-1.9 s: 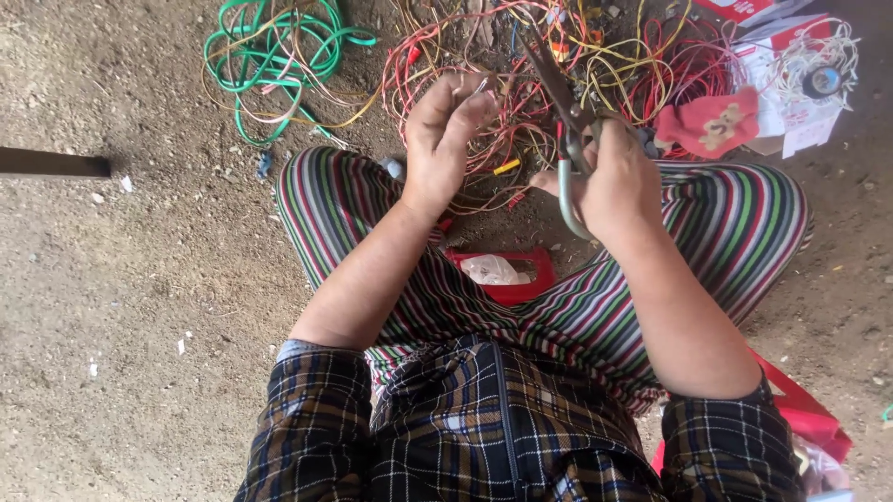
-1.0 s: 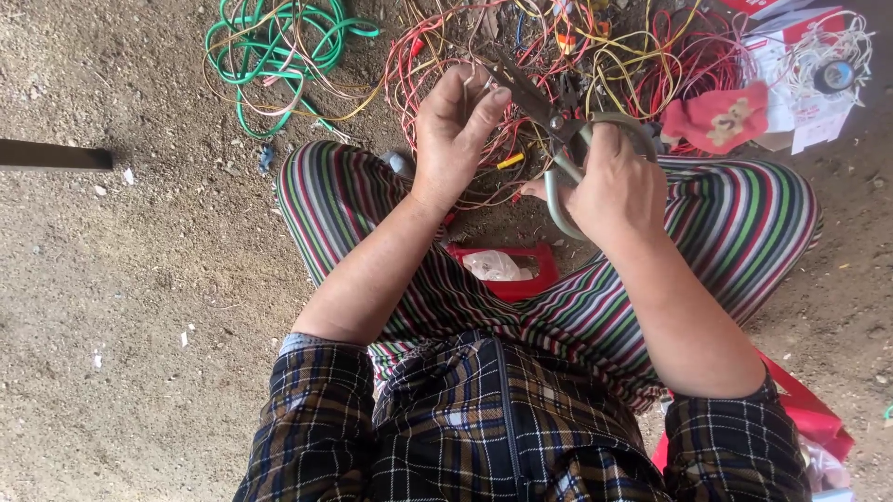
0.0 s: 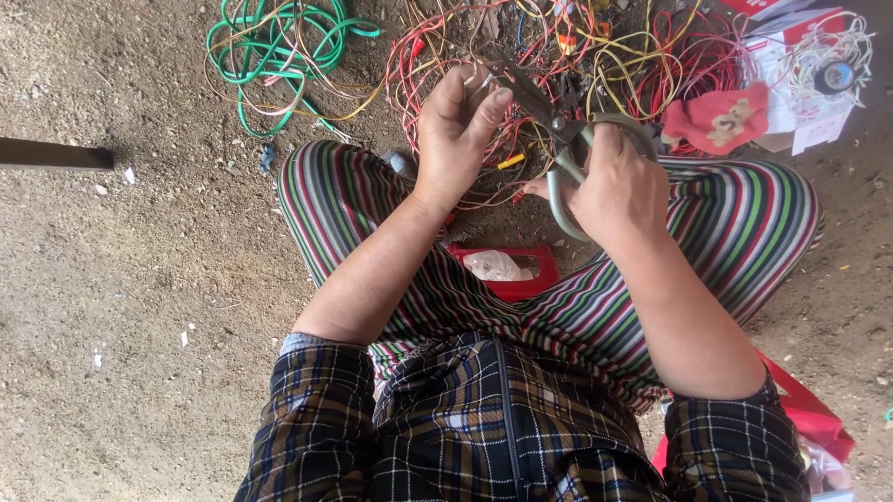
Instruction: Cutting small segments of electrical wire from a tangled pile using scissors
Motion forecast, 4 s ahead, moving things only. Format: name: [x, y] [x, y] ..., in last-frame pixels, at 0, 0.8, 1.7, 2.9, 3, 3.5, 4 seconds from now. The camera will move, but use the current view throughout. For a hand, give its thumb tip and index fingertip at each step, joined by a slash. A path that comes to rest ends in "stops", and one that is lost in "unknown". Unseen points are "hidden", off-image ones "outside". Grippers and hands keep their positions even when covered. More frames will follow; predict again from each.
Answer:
large metal scissors with grey handles: [562, 132] [625, 120] [605, 120] [612, 134] [611, 131] [635, 115] [617, 122]
yellowish electrical wire with split end: [483, 84] [540, 129] [549, 156] [548, 139] [545, 138] [534, 127] [552, 156]
left hand: [507, 96]/[497, 85] [536, 139]/[542, 137] [538, 157]/[544, 139] [543, 143]/[542, 153] [538, 139]/[541, 150] [528, 139]/[528, 141] [544, 163]/[538, 164]
right hand: [530, 181]/[596, 140] [566, 152]/[617, 93] [566, 160]/[591, 102] [562, 161]/[588, 116] [559, 162]/[580, 115] [578, 154]/[593, 103] [569, 171]/[581, 114]

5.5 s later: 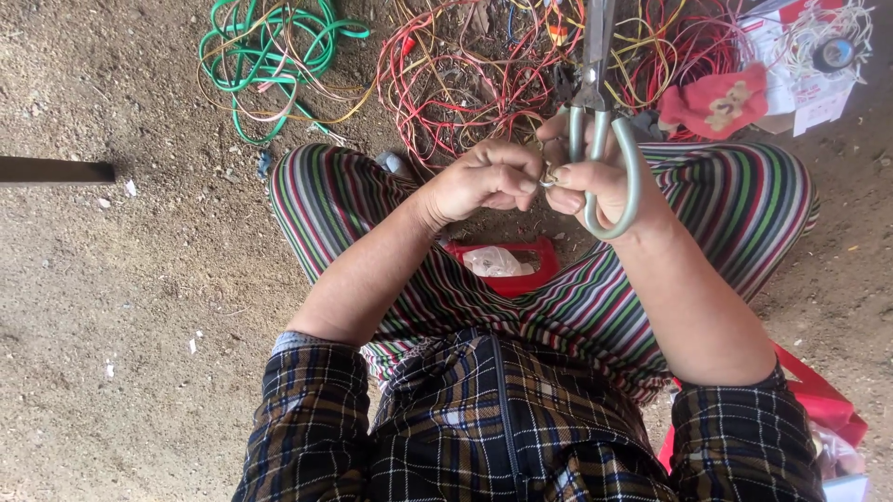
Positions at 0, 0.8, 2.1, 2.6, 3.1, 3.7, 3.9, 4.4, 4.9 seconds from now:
large metal scissors with grey handles: [594, 109] [626, 89] [551, 138] [554, 143] [555, 151] [563, 135] [577, 123] [591, 147] [580, 141]
yellowish electrical wire with split end: [544, 176] [547, 145] [476, 75] [477, 73] [473, 72] [458, 70] [458, 81] [498, 151] [532, 149]
left hand: [530, 180]/[527, 205] [546, 164]/[530, 173] [479, 93]/[483, 110] [461, 87]/[463, 91] [469, 92]/[468, 81] [466, 89]/[471, 72] [482, 94]/[478, 96] [521, 138]/[510, 143] [525, 157]/[522, 160]
right hand: [560, 177]/[541, 130] [573, 157]/[571, 106] [534, 170]/[578, 157] [536, 168]/[576, 146] [544, 186]/[555, 178] [542, 210]/[540, 147] [538, 187]/[548, 131] [545, 148]/[562, 113] [548, 148]/[552, 117]

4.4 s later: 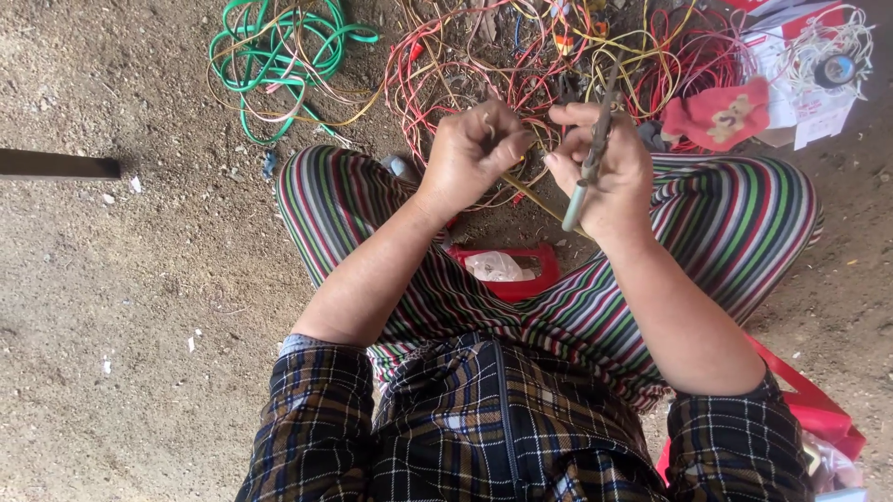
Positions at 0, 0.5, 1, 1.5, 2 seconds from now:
large metal scissors with grey handles: [594, 151] [583, 145] [568, 142] [549, 160] [495, 189]
yellowish electrical wire with split end: [502, 153] [536, 152] [528, 150] [499, 116] [482, 99]
left hand: [525, 141]/[514, 145] [529, 160]/[526, 162] [517, 161]/[522, 152] [515, 131]/[495, 76] [476, 73]/[488, 98]
right hand: [549, 151]/[567, 116] [551, 151]/[556, 121] [555, 151]/[557, 130] [523, 165]/[545, 142] [486, 206]/[498, 169]

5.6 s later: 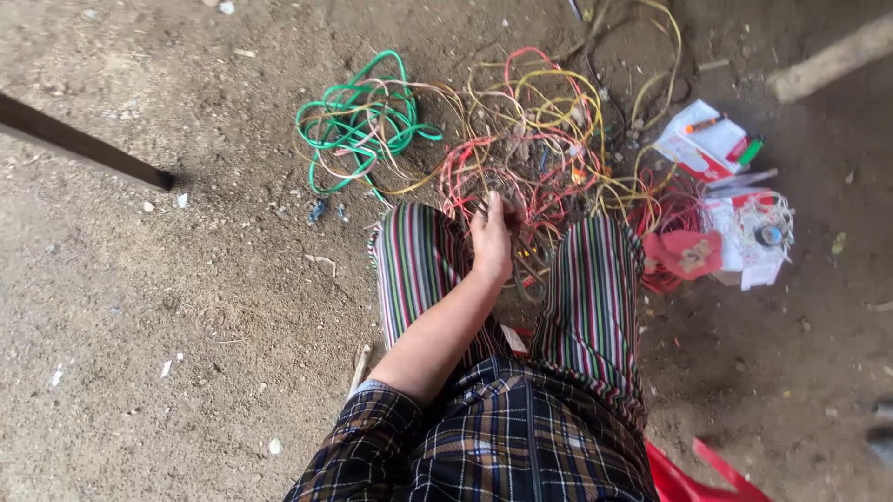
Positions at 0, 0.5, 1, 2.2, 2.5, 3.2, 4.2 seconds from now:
large metal scissors with grey handles: [526, 276] hidden hidden [627, 227] [648, 214] [685, 211] [707, 206]
yellowish electrical wire with split end: [502, 212] [497, 203] [511, 202] [597, 207] [612, 208] [637, 200] [618, 217]
left hand: [494, 195]/[513, 212] [497, 194]/[515, 212] [506, 193]/[519, 208] [540, 185]/[597, 178] [536, 182]/[604, 175] [501, 163]/[606, 177] [471, 241]/[427, 169]

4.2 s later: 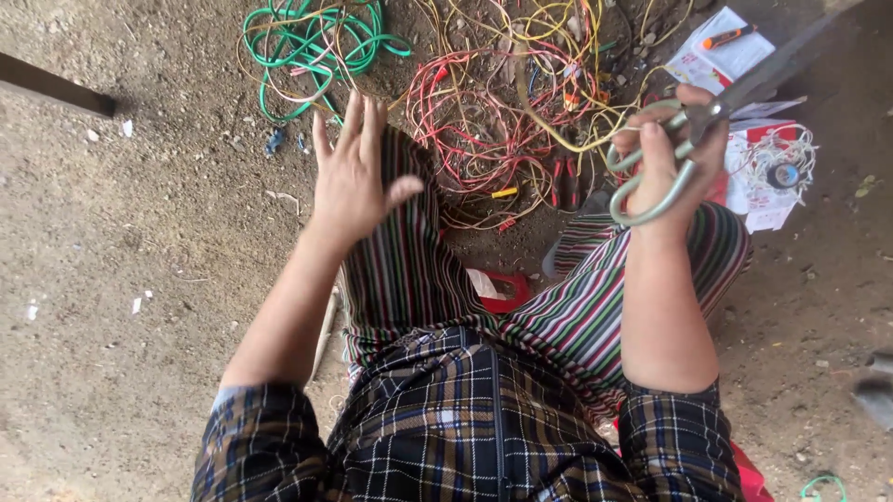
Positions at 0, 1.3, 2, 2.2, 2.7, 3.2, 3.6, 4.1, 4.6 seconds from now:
large metal scissors with grey handles: [702, 121] [621, 128] [611, 127] [614, 125] [652, 120] [622, 124] [606, 129] [608, 127] [599, 127]
yellowish electrical wire with split end: [593, 144] [578, 138] [571, 143] [566, 140] [552, 140] [550, 152] [547, 153] [541, 135] [549, 149]
left hand: [424, 184]/[366, 99] [518, 176]/[562, 103] [481, 159]/[559, 106] [506, 120]/[545, 102] [534, 155]/[540, 158] [536, 172]/[529, 165] [540, 167]/[539, 161] [528, 149]/[535, 149] [534, 162]/[540, 154]
right hand: [648, 125]/[687, 90] [571, 154]/[600, 107] [568, 157]/[588, 110] [572, 155]/[589, 110] [597, 149]/[635, 89] [576, 141]/[603, 102] [564, 156]/[583, 109] [568, 142]/[594, 99] [565, 154]/[578, 109]

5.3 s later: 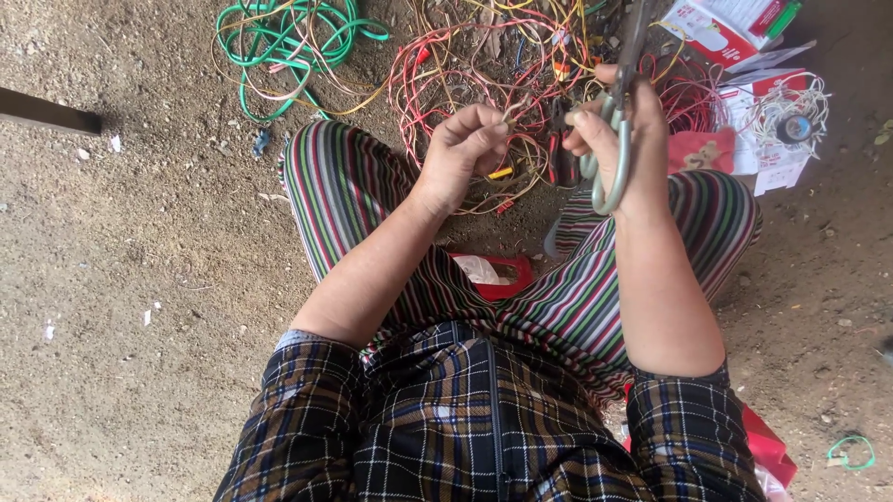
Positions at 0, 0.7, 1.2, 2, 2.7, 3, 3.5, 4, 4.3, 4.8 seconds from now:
large metal scissors with grey handles: [621, 98] [584, 114] [548, 129] [539, 138] [554, 134] [544, 134] [545, 138] [535, 138] stops
yellowish electrical wire with split end: [511, 112] [528, 118] [475, 83] [473, 85] [468, 80] [478, 86] [482, 89] [481, 91] stops
left hand: [501, 128]/[500, 128] [516, 135]/[520, 130] [470, 100]/[480, 96] [467, 100]/[474, 90] [461, 97]/[465, 86] [468, 101]/[474, 89] [480, 108]/[479, 103] [480, 105]/[477, 107] [484, 107]/[473, 116] [493, 114]/[485, 99]
right hand: [576, 115]/[597, 71] [549, 129]/[563, 86] [507, 195]/[554, 94] [512, 192]/[542, 105] [526, 182]/[558, 102] [519, 187]/[546, 101] [517, 169]/[550, 97] [509, 165]/[546, 94] [514, 162]/[551, 95] [509, 168]/[544, 97]

